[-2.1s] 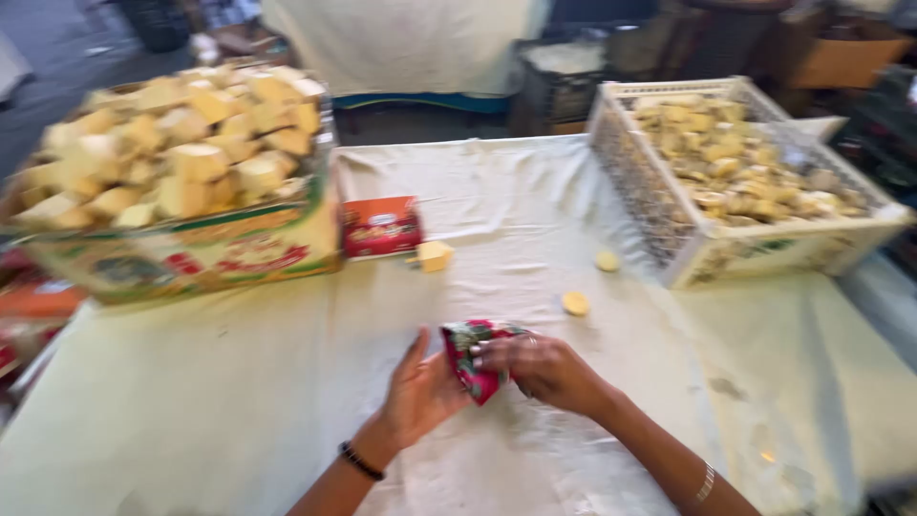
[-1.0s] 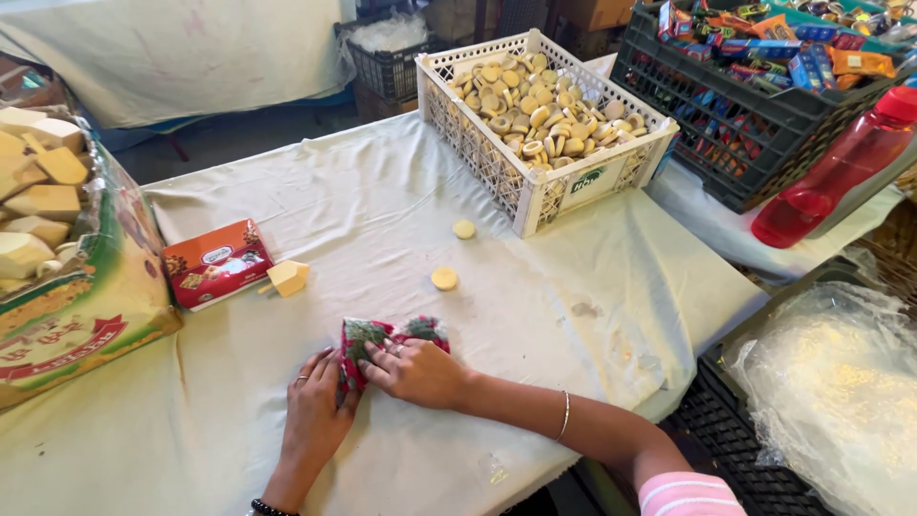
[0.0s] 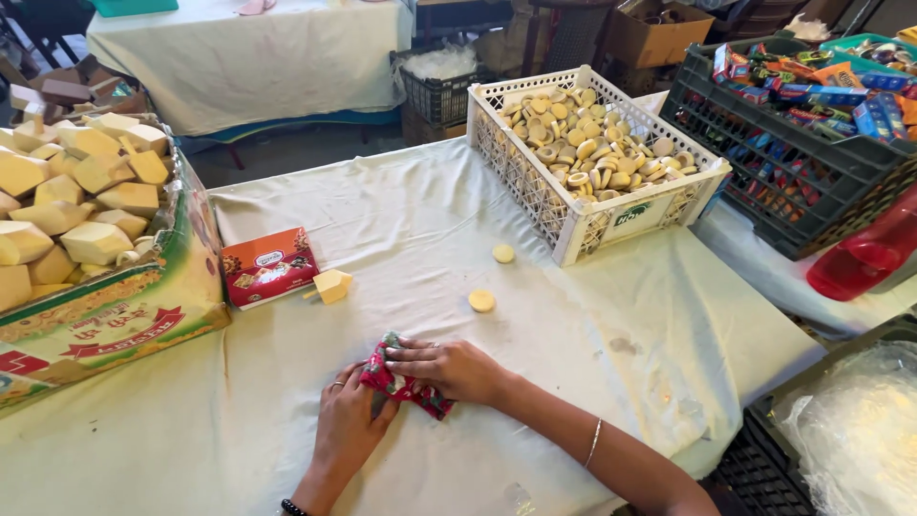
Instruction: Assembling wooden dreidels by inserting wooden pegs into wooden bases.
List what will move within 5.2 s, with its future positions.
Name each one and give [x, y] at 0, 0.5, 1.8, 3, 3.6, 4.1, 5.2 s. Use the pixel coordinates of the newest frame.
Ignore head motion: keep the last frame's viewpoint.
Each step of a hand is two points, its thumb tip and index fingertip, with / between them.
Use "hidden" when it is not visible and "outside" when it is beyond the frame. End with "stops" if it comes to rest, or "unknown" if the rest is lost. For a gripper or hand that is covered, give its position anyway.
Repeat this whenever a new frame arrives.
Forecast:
red floral cloth: [401, 378] [404, 379] [398, 389] [389, 350] [379, 397] [374, 401] [363, 412]
left hand: [393, 402]/[379, 372] [391, 399]/[386, 382] [399, 411]/[397, 395] [374, 375]/[364, 358] [388, 390]/[397, 375] [379, 383]/[395, 362] [397, 404]/[383, 371]
right hand: [428, 384]/[389, 366] [419, 382]/[392, 358] [418, 415]/[402, 362] [427, 351]/[432, 316] [403, 407]/[399, 347] [405, 408]/[397, 351] [409, 400]/[378, 358]

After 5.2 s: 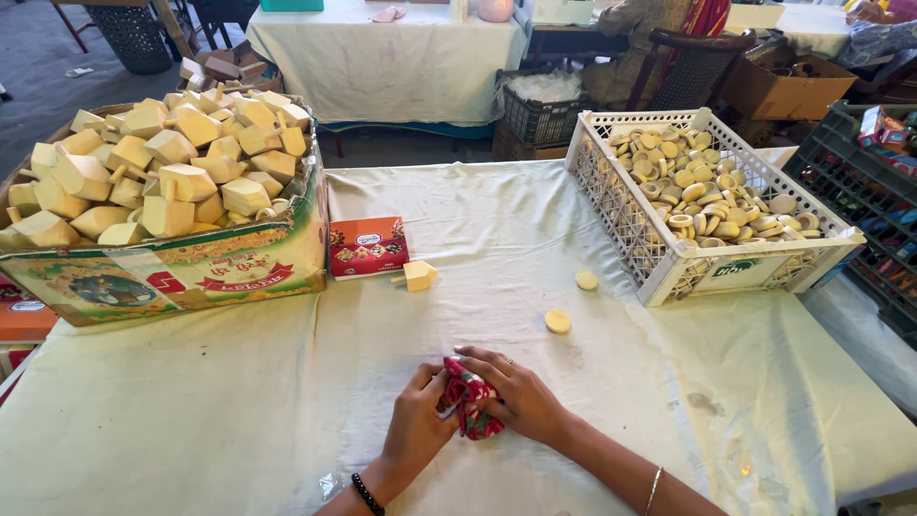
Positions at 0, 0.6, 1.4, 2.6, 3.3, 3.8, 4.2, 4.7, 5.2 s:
red floral cloth: [470, 398] [499, 362] [767, 368] stops
wooden dreidel: hidden [470, 390] [466, 383] [421, 345] stops
small white cloth: hidden hidden [727, 367] [721, 328] [508, 375] [497, 381] [484, 395] [485, 422] [486, 399]
right hand: [479, 404]/[459, 356] [499, 357]/[496, 347] [733, 375]/[733, 342] [739, 335]/[748, 327] [515, 356]/[514, 347] [506, 370]/[499, 361] [499, 387]/[504, 378] [491, 411]/[486, 386] [507, 372]/[504, 363]

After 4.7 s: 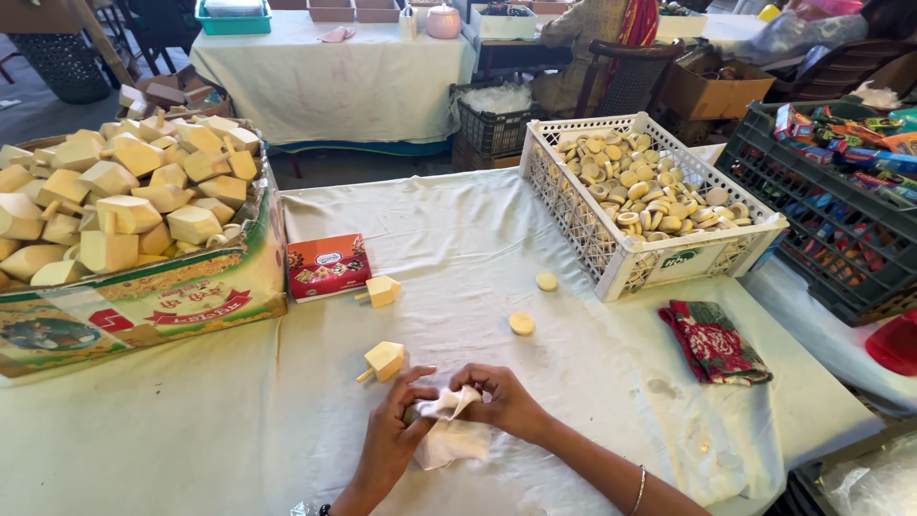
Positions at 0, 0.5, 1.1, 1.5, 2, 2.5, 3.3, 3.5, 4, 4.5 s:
small white cloth: [451, 427] [450, 404] [473, 407] [473, 406] [469, 316] [482, 345] [479, 406] [479, 404] [477, 390] [487, 388]
left hand: [436, 411]/[430, 373] [440, 409]/[438, 397] [401, 379]/[404, 371] [410, 384]/[455, 383] [450, 306]/[449, 299] [449, 337]/[458, 333] [471, 356]/[468, 350] [470, 353]/[467, 348] [468, 332]/[459, 329] [472, 338]/[459, 332]
right hand: [457, 415]/[450, 390] [468, 374]/[466, 366] [503, 405]/[494, 392] [485, 381]/[484, 373] [488, 290]/[477, 283] [511, 355]/[503, 344] [508, 389]/[510, 385] [508, 385]/[511, 384] [505, 414]/[514, 407] [522, 400]/[525, 375]

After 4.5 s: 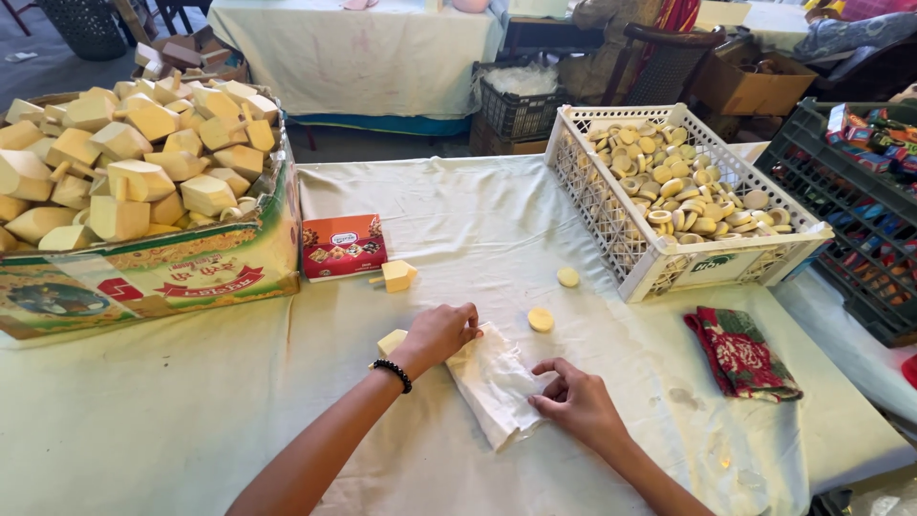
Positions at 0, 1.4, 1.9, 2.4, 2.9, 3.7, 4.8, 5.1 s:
small white cloth: [496, 384] [479, 369] [396, 395] [435, 399] [474, 393] [456, 372] [463, 374] [471, 377]
left hand: [482, 331]/[469, 323] [481, 449]/[486, 393] [414, 365]/[431, 362] [425, 358]/[423, 336] [447, 381]/[454, 355] [430, 366]/[422, 348] [455, 400]/[447, 368] [460, 394]/[441, 377]
right hand: [532, 400]/[536, 374] [495, 430]/[493, 424] [519, 334]/[462, 346] [483, 372]/[479, 338] [492, 370]/[498, 312] [487, 371]/[489, 357] [483, 393]/[472, 363] [485, 373]/[482, 363]

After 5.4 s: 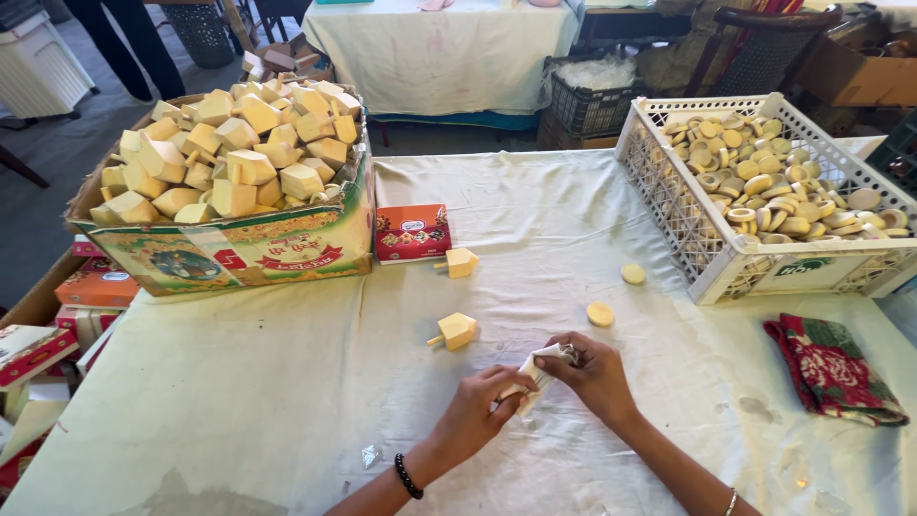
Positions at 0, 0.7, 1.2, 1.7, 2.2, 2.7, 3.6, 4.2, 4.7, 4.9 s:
wooden dreidel: [457, 330] [457, 330] [461, 326] [501, 363] [508, 373] [515, 383] [516, 377] [517, 373] [521, 392] [524, 389]
small white cloth: [532, 374] [506, 378] [537, 349] [547, 341] [504, 374] [514, 364] [500, 366] [526, 367] [507, 372] [514, 375]
left hand: [521, 397]/[526, 379] [497, 378]/[481, 364] [479, 363]/[468, 323] [496, 383]/[487, 338] [493, 383]/[493, 325] [496, 385]/[502, 350] [493, 377]/[492, 332] [498, 382]/[500, 344] [509, 390]/[510, 348] [511, 394]/[514, 352]
right hand: [542, 361]/[550, 349] [518, 405]/[506, 380] [549, 364]/[542, 337] [557, 353]/[557, 333] [522, 395]/[496, 375] [538, 388]/[516, 369] [510, 400]/[496, 366] [555, 381]/[525, 373] [522, 390]/[512, 375] [528, 391]/[515, 372]

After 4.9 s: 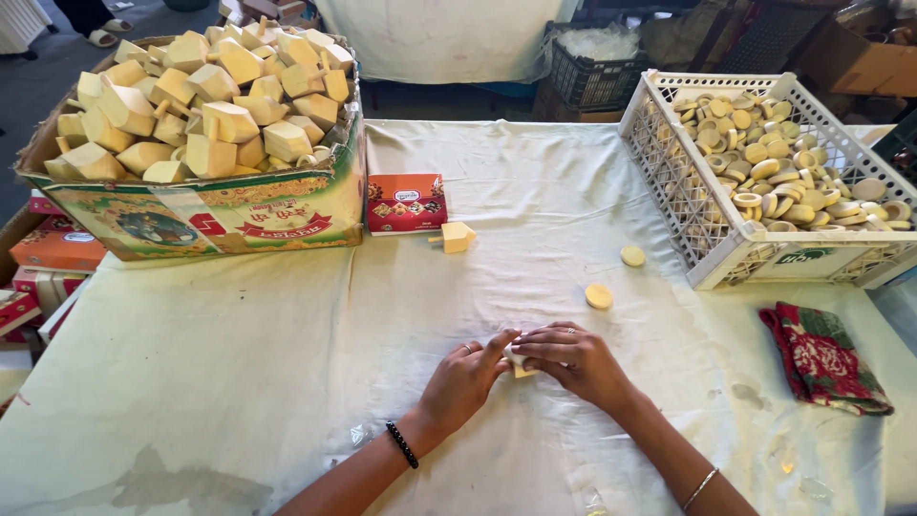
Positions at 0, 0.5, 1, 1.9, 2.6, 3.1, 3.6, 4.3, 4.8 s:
wooden dreidel: [523, 365] [525, 358] [524, 357] [526, 363] [517, 355] [511, 349] [522, 364] stops
small white cloth: [514, 351] [546, 321] [521, 337] [523, 348] [506, 353] [527, 345] [514, 345] [522, 339] [521, 339]
left hand: [510, 370]/[515, 328] [507, 366]/[513, 323] [509, 367]/[513, 318] [508, 367]/[515, 322] [494, 359]/[503, 326] [481, 361]/[501, 328] [503, 364]/[507, 334] [490, 363]/[504, 339] [487, 364]/[506, 338]
right hand: [528, 367]/[516, 348] [554, 340]/[546, 325] [536, 352]/[526, 333] [544, 359]/[528, 342] [519, 374]/[514, 357] [549, 355]/[528, 348] [528, 366]/[517, 341] [539, 357]/[525, 337] [538, 356]/[525, 337]

